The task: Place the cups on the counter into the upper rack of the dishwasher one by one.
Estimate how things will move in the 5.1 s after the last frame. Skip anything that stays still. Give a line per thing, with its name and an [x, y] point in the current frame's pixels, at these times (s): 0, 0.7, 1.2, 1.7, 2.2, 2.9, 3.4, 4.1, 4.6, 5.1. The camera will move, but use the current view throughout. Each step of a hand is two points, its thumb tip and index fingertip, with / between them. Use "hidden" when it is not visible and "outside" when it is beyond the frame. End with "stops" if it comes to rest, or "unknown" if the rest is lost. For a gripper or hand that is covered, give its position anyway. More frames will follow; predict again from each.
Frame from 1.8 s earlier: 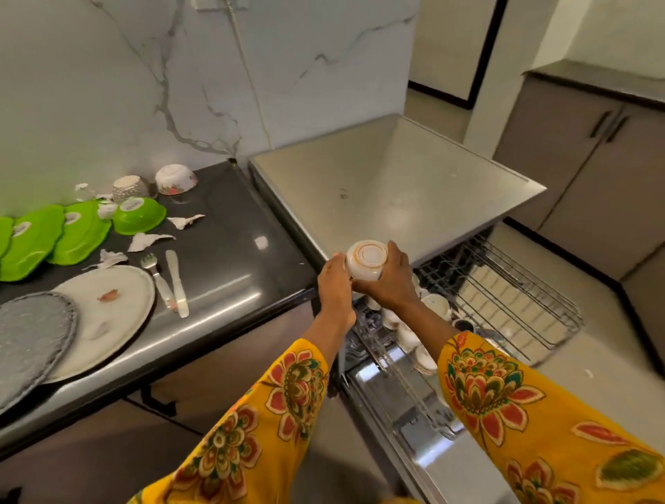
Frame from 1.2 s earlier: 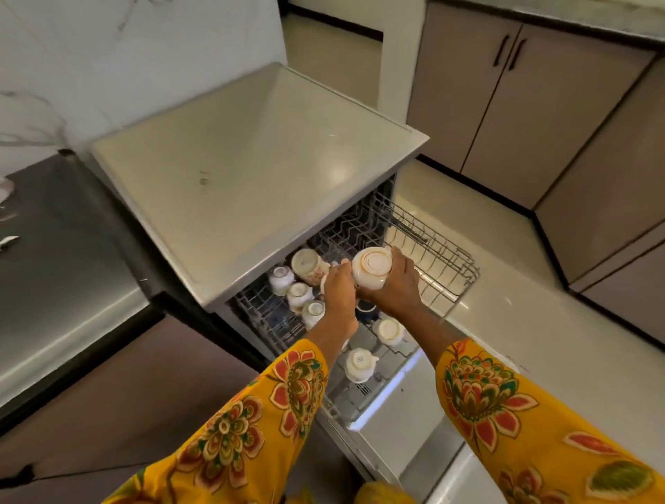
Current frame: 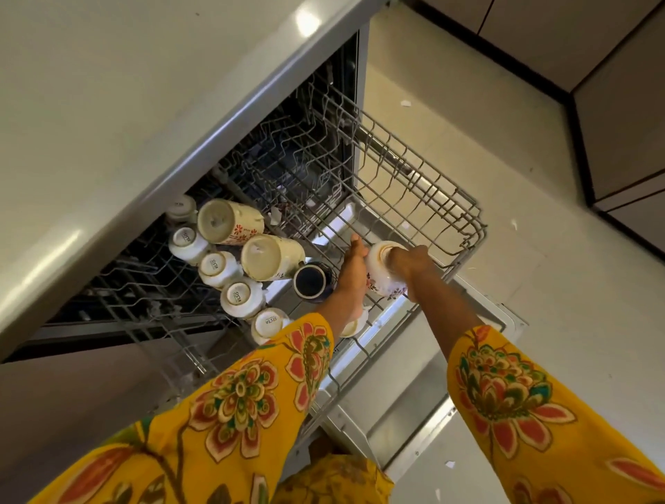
white floral bowl with orange-ringed base: [387, 267] [389, 280] stops
left hand: [357, 238]/[381, 249] [361, 241]/[390, 258] [272, 255]/[314, 263] outside/[22, 373] outside outside outside outside outside outside
right hand: [394, 254]/[412, 253] [389, 263]/[403, 262] [332, 266]/[328, 272] [42, 406]/[39, 443] outside outside outside outside outside outside

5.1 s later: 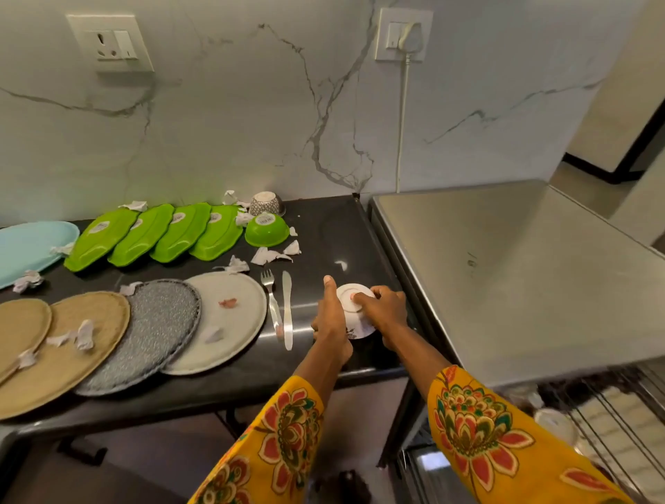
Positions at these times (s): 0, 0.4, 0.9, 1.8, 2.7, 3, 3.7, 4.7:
white bowl with red flowers: [355, 310] [415, 366] [547, 402] [659, 467] [631, 468] [631, 467] [629, 473] [629, 473]
left hand: [332, 279]/[347, 302] [389, 335]/[398, 347] [521, 384]/[514, 378] [651, 457]/[624, 438] [629, 417]/[624, 446] [622, 422]/[618, 445] [557, 415]/[572, 432] [265, 354]/[296, 361]
right hand: [354, 295]/[366, 293] [414, 351]/[432, 342] [556, 386]/[563, 387] outside [642, 450]/[644, 464] [655, 453]/[653, 460] [580, 449]/[572, 463] [316, 361]/[318, 385]

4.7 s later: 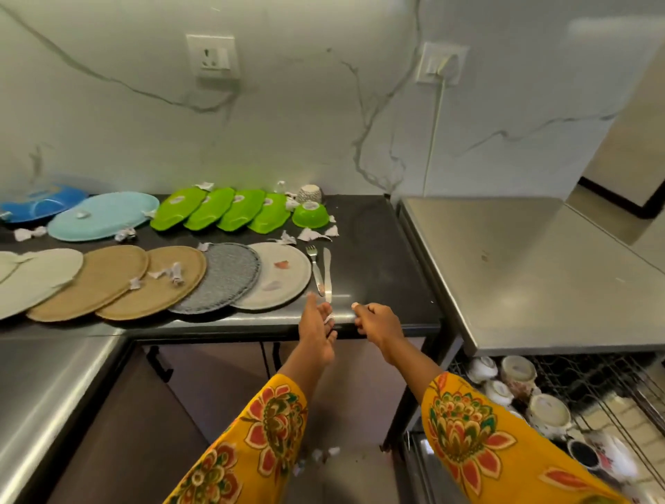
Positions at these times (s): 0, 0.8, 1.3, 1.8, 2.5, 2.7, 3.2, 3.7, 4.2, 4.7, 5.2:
small green plastic bowl: [310, 214] [310, 214] [307, 220] [310, 225] [322, 227] [329, 236] [356, 294] [424, 341] [533, 405] [595, 452] [594, 449]
left hand: [316, 293]/[338, 303] [298, 224]/[314, 236] [287, 198]/[299, 207] [301, 193]/[307, 210] [303, 193]/[317, 209] [311, 205]/[326, 218] [346, 274]/[347, 279] [419, 332]/[411, 328] [535, 393]/[521, 384] [602, 435]/[569, 429] [602, 435]/[578, 431]
right hand: [353, 304]/[353, 324] [321, 231]/[323, 246] [314, 201]/[316, 209] [311, 206]/[314, 209] [326, 212]/[335, 206] [333, 223]/[342, 217] [363, 282]/[373, 271] [438, 333]/[448, 323] [561, 394]/[564, 398] [619, 438]/[628, 438] [619, 437]/[620, 435]

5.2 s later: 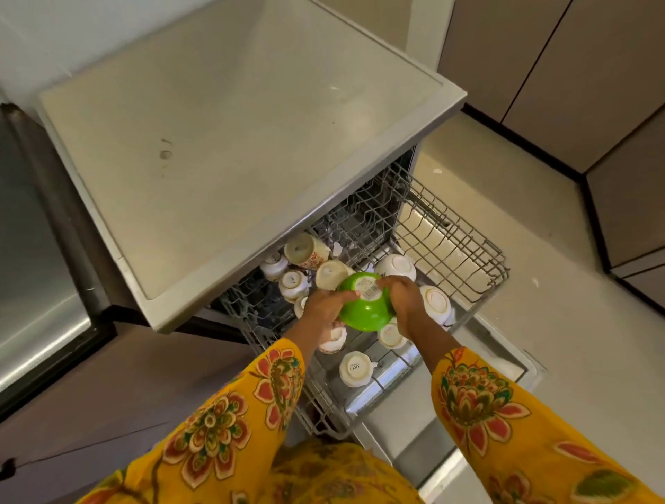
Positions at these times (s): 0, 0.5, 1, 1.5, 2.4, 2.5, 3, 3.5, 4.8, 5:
small green plastic bowl: [366, 301] [367, 249] [363, 243] stops
left hand: [359, 295]/[349, 294] [364, 240]/[350, 241] [362, 235]/[346, 236] [351, 234]/[349, 239] [290, 266]/[302, 270] [261, 273]/[281, 281] [102, 362]/[139, 354] outside outside outside
right hand: [376, 283]/[376, 281] [377, 241]/[378, 239] [373, 232]/[371, 234] [375, 229]/[374, 233] [302, 267]/[294, 278] [279, 282]/[270, 293] [125, 366]/[116, 389] outside outside outside

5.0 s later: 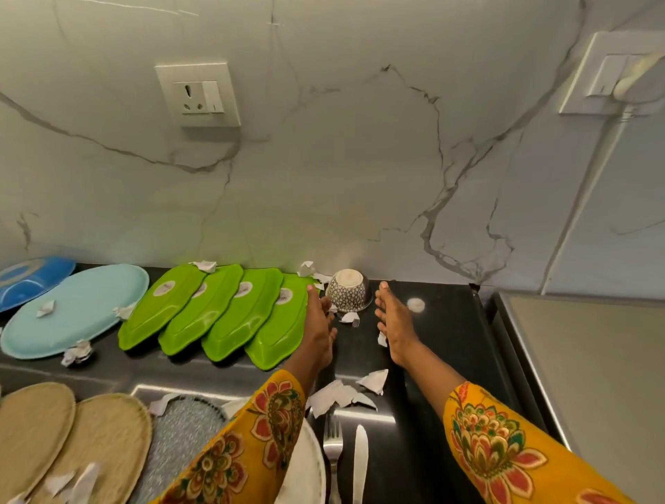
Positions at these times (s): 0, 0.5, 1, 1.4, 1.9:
black-and-white patterned cup: [348, 290] [349, 290] [363, 308] [375, 366] outside
left hand: [314, 287]/[333, 296] [328, 260]/[355, 276] [342, 285]/[372, 295] [358, 365]/[347, 361] outside
right hand: [381, 286]/[373, 292] [364, 270]/[355, 276] [372, 290]/[379, 286] [385, 355]/[402, 348] outside

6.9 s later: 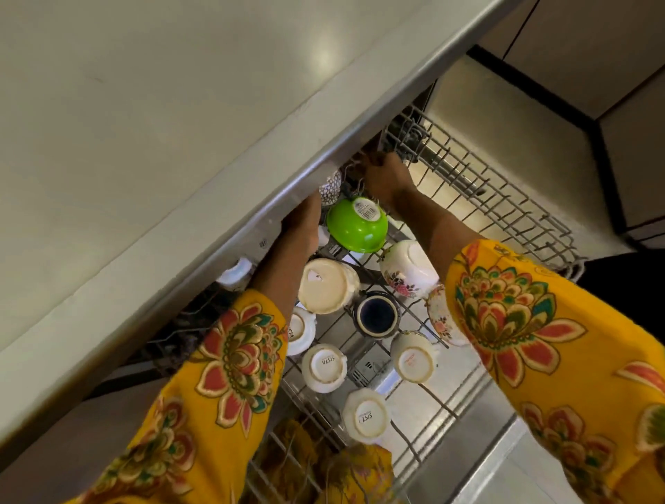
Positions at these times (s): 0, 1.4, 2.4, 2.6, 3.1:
black-and-white patterned cup: [329, 187] [316, 181] stops
left hand: [317, 183]/[314, 187] [296, 484]/[332, 458] [407, 492]/outside [410, 485]/[428, 497] [404, 473]/[393, 459]
right hand: [355, 163]/[351, 171] [442, 470]/[438, 470] [494, 409]/[496, 423] [486, 378]/[486, 382] [486, 358]/[474, 348]

